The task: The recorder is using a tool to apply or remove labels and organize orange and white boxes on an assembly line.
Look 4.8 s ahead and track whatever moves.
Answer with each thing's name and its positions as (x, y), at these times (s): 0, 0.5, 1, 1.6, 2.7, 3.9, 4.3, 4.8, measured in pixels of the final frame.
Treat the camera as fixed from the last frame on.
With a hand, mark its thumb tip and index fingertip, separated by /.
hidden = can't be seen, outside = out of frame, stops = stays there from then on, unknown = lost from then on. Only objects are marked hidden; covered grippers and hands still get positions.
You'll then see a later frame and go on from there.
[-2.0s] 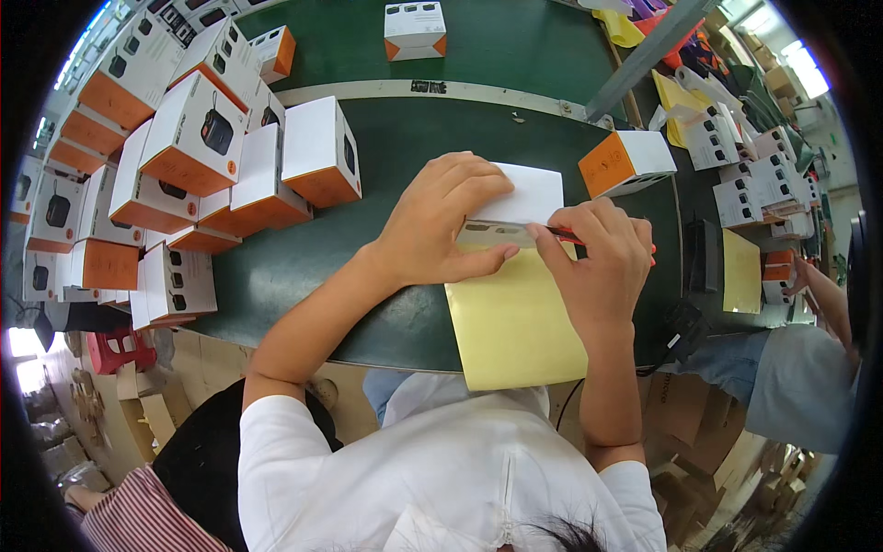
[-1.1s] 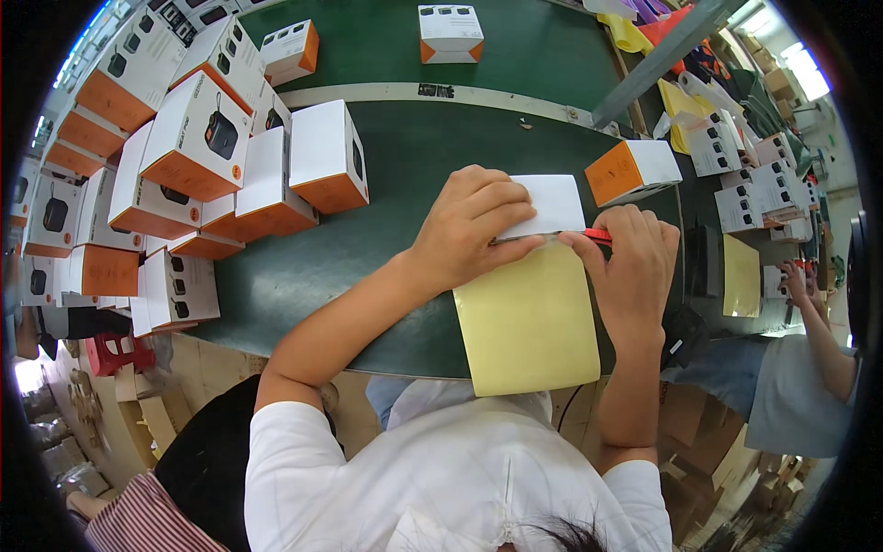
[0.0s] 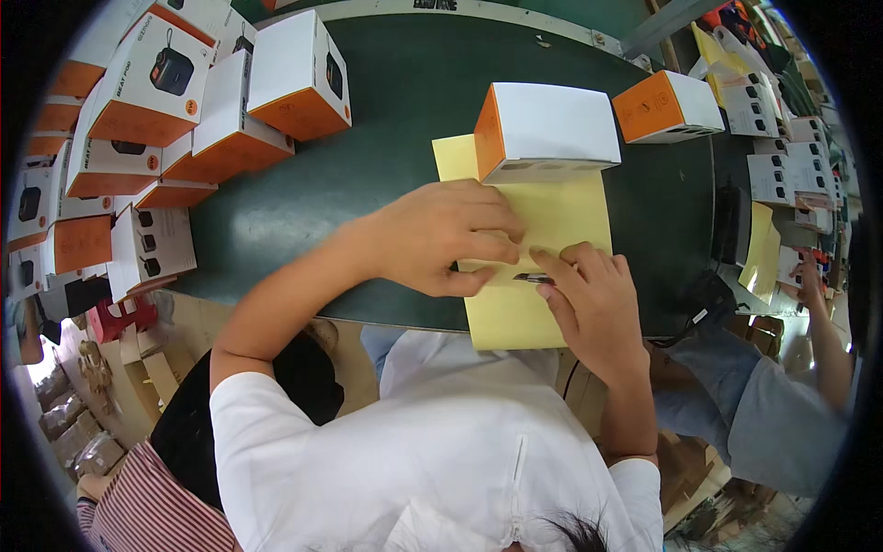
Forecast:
red utility knife: (549, 280) (516, 294) (551, 304) (642, 255) (660, 213) (597, 239) (642, 244) (575, 267)
white and orange box: (548, 131) (548, 131) (548, 131) (514, 147) (541, 135) (669, 126) stops
white and orange box: outside outside outside outside outside outside (500, 129) (526, 123)
left hand: (483, 272)/(510, 253) (468, 301)/(496, 264) (480, 272)/(495, 257) (477, 88)/(500, 78) (519, 91)/(523, 65) outside (496, 185)/(498, 108) (513, 305)/(536, 230)
right hand: (546, 289)/(543, 262) (519, 301)/(518, 291) (521, 308)/(543, 305) (608, 238)/(618, 244) (630, 210)/(638, 209) (591, 236)/(599, 208) (637, 255)/(646, 216) (575, 268)/(571, 260)

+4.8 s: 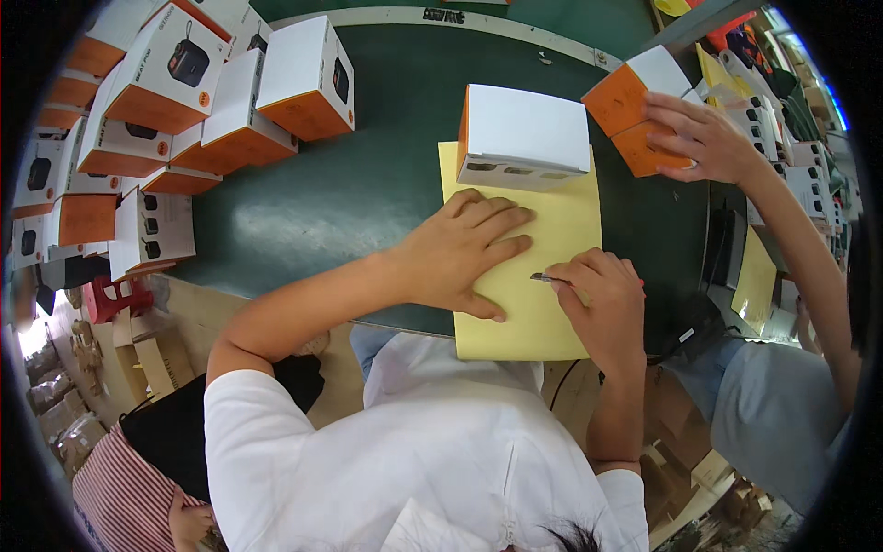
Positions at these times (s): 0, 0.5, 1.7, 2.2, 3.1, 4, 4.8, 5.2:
red utility knife: (563, 280) (562, 282) (610, 199) (606, 178) (602, 211) (538, 310) (637, 310) (635, 264)
white and orange box: (523, 135) (523, 135) (520, 137) (523, 136) (540, 121) (533, 122) (537, 118) (510, 173)
left hand: (500, 314)/(527, 242) (502, 317)/(526, 245) (504, 173)/(523, 149) (524, 169)/(525, 146) (518, 160)/(542, 146) (487, 295)/(508, 270) (539, 145)/(561, 86) (453, 129)/(493, 124)
right hand: (564, 282)/(560, 274) (563, 284)/(558, 278) (566, 188)/(588, 190) (559, 164)/(584, 161) (585, 229)/(592, 195) (531, 313)/(535, 306) (608, 308)/(630, 302) (600, 256)/(619, 258)

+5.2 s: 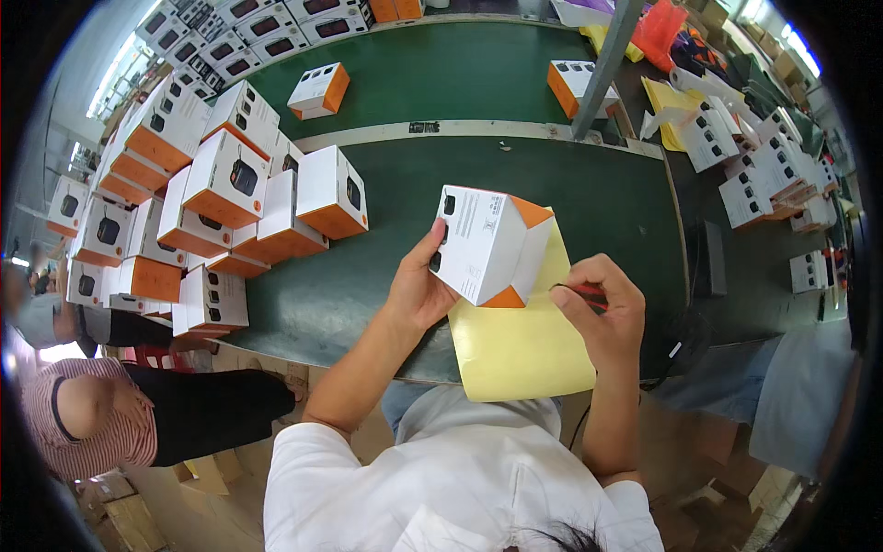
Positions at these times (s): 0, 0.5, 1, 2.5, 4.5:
red utility knife: (585, 293) (562, 278) (597, 284) (569, 298) (535, 341)
yellow sticker backing sheet: (521, 320) (521, 320) (521, 320) (521, 320) (527, 283)
white and orange box: (491, 247) (484, 257) (483, 271) (655, 192) (655, 192)
white and orange box: (579, 88) (579, 88) (579, 88) (619, 116) (438, 192)
left hand: (435, 220)/(466, 211) (434, 230)/(462, 220) (436, 243)/(469, 237) (619, 114)/(604, 81) (505, 323)/(502, 284)
right hand: (553, 293)/(570, 291) (534, 277)/(551, 275) (502, 303)/(552, 283) (579, 278)/(574, 267) (516, 345)/(526, 338)

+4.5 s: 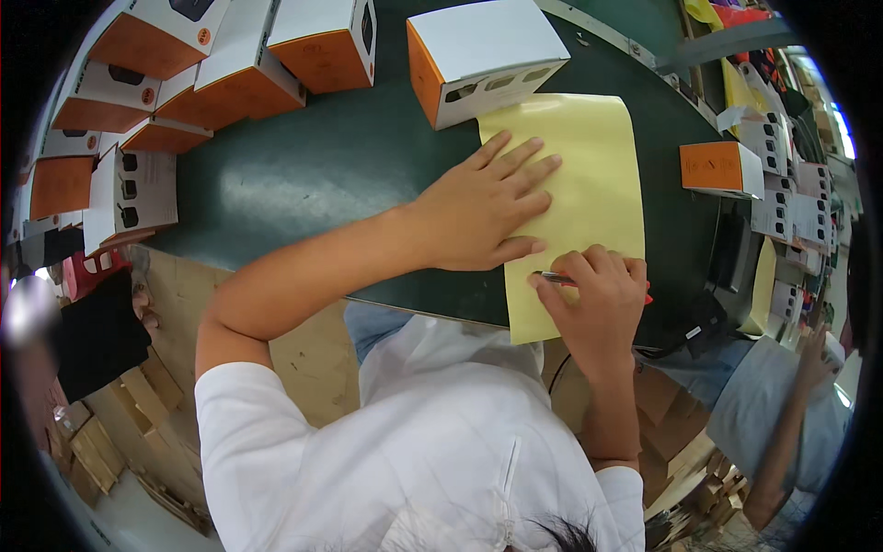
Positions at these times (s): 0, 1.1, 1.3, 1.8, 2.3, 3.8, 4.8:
red utility knife: (568, 282) (598, 102) (586, 94) (604, 104) (555, 115) (629, 263) (608, 272)
yellow sticker backing sheet: (573, 207) (565, 234) (565, 234) (565, 234) (565, 234) (566, 220) (557, 214)
left hand: (535, 248)/(539, 198) (478, 94)/(486, 68) (501, 96)/(489, 71) (499, 82)/(482, 69) (499, 87)/(497, 67) (525, 272)/(537, 232) (549, 310)/(580, 240)
right hand: (543, 280)/(558, 275) (542, 89)/(573, 91) (533, 82)/(564, 82) (573, 101)/(586, 86) (537, 89)/(520, 76) (629, 261)/(629, 256) (585, 274)/(604, 272)

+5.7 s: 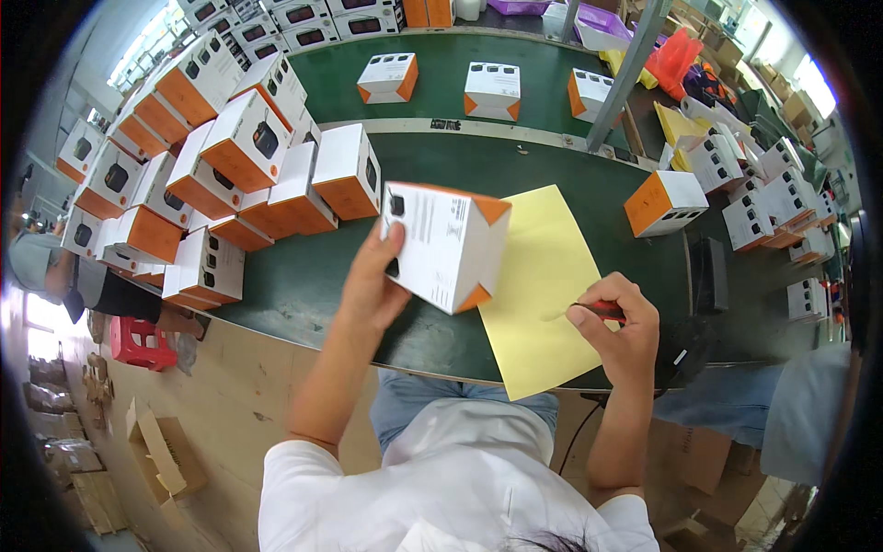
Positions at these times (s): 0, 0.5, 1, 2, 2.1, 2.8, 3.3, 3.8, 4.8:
red utility knife: (603, 310) (554, 297) (554, 298) (592, 296) (592, 296) (578, 306) (580, 312) (578, 311) (568, 315)
white and orange box: (446, 246) (469, 285) (471, 295) (645, 194) stops
white and orange box: (493, 91) (493, 91) (493, 91) (493, 91) (493, 91) (416, 126) (386, 142) stops
white and orange box: (388, 77) (388, 77) (388, 77) (388, 77) (388, 77) (388, 77) (454, 96) (417, 143) (429, 129)
white and orange box: (593, 94) (593, 94) (593, 94) (593, 94) (593, 94) (593, 94) (593, 94) (593, 94) (705, 117)
left hand: (398, 223)/(415, 199) (421, 260)/(446, 244) (425, 270)/(449, 256) (584, 107)/(575, 97) (563, 84)/(553, 75) (425, 145)/(396, 114) (498, 79)/(457, 57) (407, 166)/(431, 111) (701, 148)/(698, 81)
right hand: (569, 315)/(585, 311) (517, 300)/(538, 296) (495, 317)/(547, 296) (610, 264)/(606, 266) (610, 265)/(606, 267) (596, 269)/(589, 273) (597, 278)/(591, 281) (594, 275)/(591, 280) (580, 280)/(577, 291)

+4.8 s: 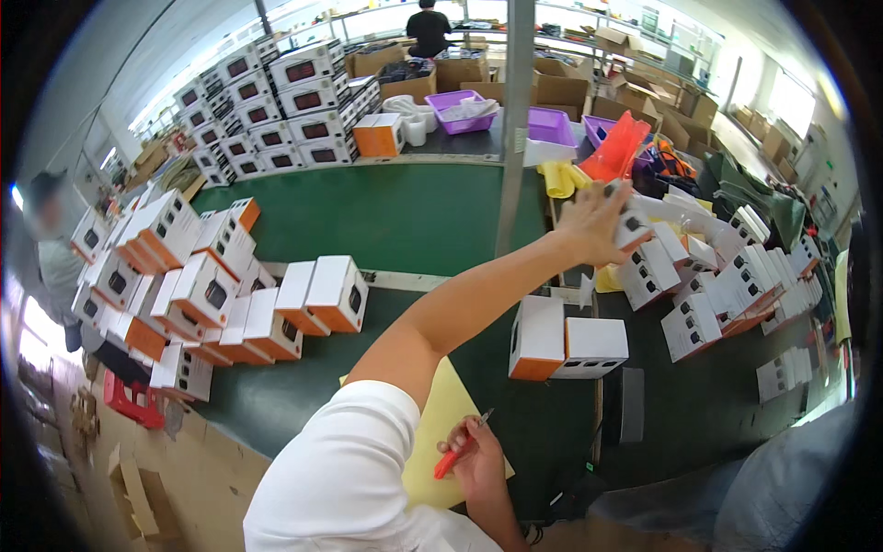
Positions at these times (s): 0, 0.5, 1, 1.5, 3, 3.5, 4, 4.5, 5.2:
red utility knife: (458, 450) (469, 439) (503, 462) (490, 436) (474, 432) (473, 438) (492, 429) (483, 417) (321, 412)
yellow sticker backing sheet: (444, 431) (444, 431) (421, 426) (397, 443) (393, 440) (393, 440) (403, 435) (412, 435) (412, 435)
white and orange box: (625, 226) (318, 378) (257, 384) (257, 384) (257, 384) (257, 384) (257, 384) (257, 384) (276, 398)
left hand: (624, 261)/(621, 182) (354, 426)/(282, 354) (409, 461)/(393, 408) (413, 447)/(427, 404) (426, 460)/(451, 406) (427, 462)/(451, 405) (444, 437)/(449, 376) (248, 409)/(273, 371) (286, 423)/(282, 404)
right hand: (473, 419)/(469, 429) (491, 416)/(481, 410) (494, 454)/(510, 421) (483, 438)/(486, 424) (474, 436)/(473, 431) (465, 443)/(473, 435) (474, 435)/(487, 429) (462, 419)/(479, 413) (309, 418)/(318, 409)

